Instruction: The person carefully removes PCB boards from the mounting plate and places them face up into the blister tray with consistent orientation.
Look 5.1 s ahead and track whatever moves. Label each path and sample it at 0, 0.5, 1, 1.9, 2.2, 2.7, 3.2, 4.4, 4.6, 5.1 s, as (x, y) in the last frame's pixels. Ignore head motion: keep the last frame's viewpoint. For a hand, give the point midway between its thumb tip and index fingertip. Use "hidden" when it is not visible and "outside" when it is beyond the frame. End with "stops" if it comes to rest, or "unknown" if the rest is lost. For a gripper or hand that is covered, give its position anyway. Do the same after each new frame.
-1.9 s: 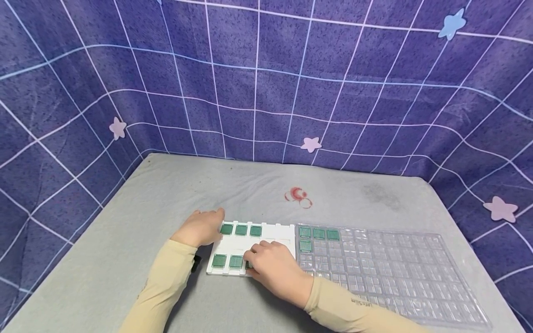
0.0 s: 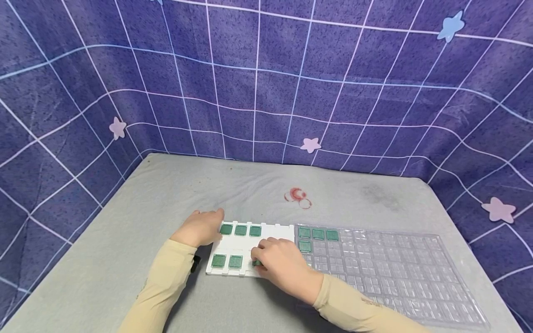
small green PCB board: (257, 263) (269, 261) (286, 256) (322, 251) (323, 251) (322, 251) (322, 249) (319, 248) (319, 248) hidden
right hand: (252, 265) (263, 263) (279, 260) (310, 255) (312, 255) (312, 253) (311, 250) (315, 247) (314, 247) (308, 245)

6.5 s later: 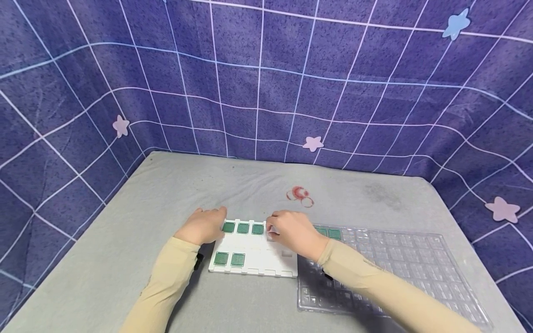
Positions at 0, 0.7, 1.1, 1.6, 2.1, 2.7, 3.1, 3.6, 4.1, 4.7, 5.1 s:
small green PCB board: (258, 228) (257, 229) (258, 230) (258, 229) (259, 231) (264, 232) (271, 235) (286, 240) (311, 246) (336, 251) (339, 251)
right hand: (264, 233) (252, 235) (251, 234) (253, 232) (254, 233) (260, 235) (267, 238) (282, 243) (307, 249) (331, 254) (333, 255)

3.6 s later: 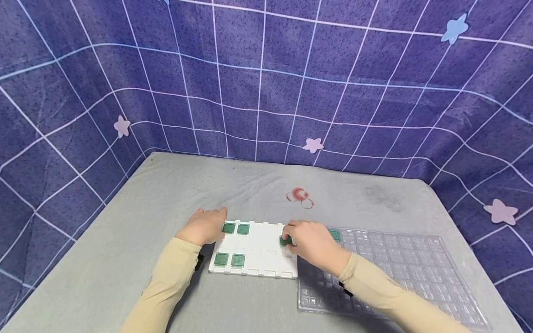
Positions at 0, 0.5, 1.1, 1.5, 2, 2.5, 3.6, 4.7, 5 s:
small green PCB board: (286, 241) (311, 247) (336, 252) stops
right hand: (282, 244) (306, 250) (331, 256) (333, 256) (333, 254) (333, 252) (331, 251) (296, 250) (270, 253)

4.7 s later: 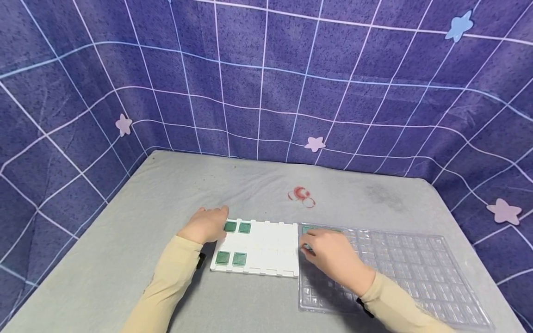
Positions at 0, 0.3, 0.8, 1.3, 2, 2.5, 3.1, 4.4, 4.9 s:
small green PCB board: (240, 259) (240, 259) (240, 259) (237, 260) (236, 261) (237, 260) (243, 260) (300, 261) (311, 264)
right hand: (298, 249) (272, 252) (246, 257) (236, 265) (236, 261) (238, 261) (246, 261) (295, 262) (304, 266)

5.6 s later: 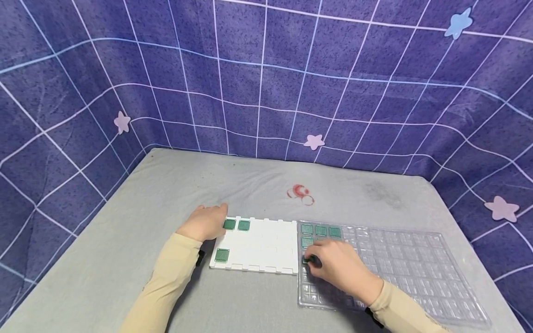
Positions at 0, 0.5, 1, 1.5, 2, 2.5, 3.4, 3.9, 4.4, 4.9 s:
left hand: (219, 219) (219, 219) (219, 219) (219, 219) (219, 219) (219, 218) (220, 230) stops
right hand: (303, 262) (302, 260) (302, 258) (303, 259) (303, 256) (298, 255) (277, 243) (260, 232) (246, 227) (236, 229)

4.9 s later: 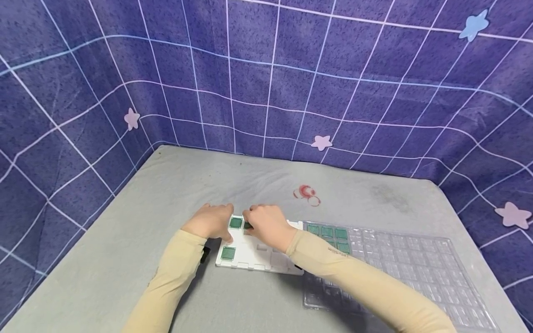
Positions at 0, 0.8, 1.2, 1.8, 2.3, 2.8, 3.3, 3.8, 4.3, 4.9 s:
small green PCB board: (249, 226) (250, 226) (251, 226) (256, 227) (264, 231) (272, 232) (288, 239) (310, 248) (327, 261) (332, 264)
right hand: (242, 228) (244, 228) (246, 228) (251, 229) (257, 233) (265, 235) (281, 243) (302, 253) (320, 263) (321, 266)

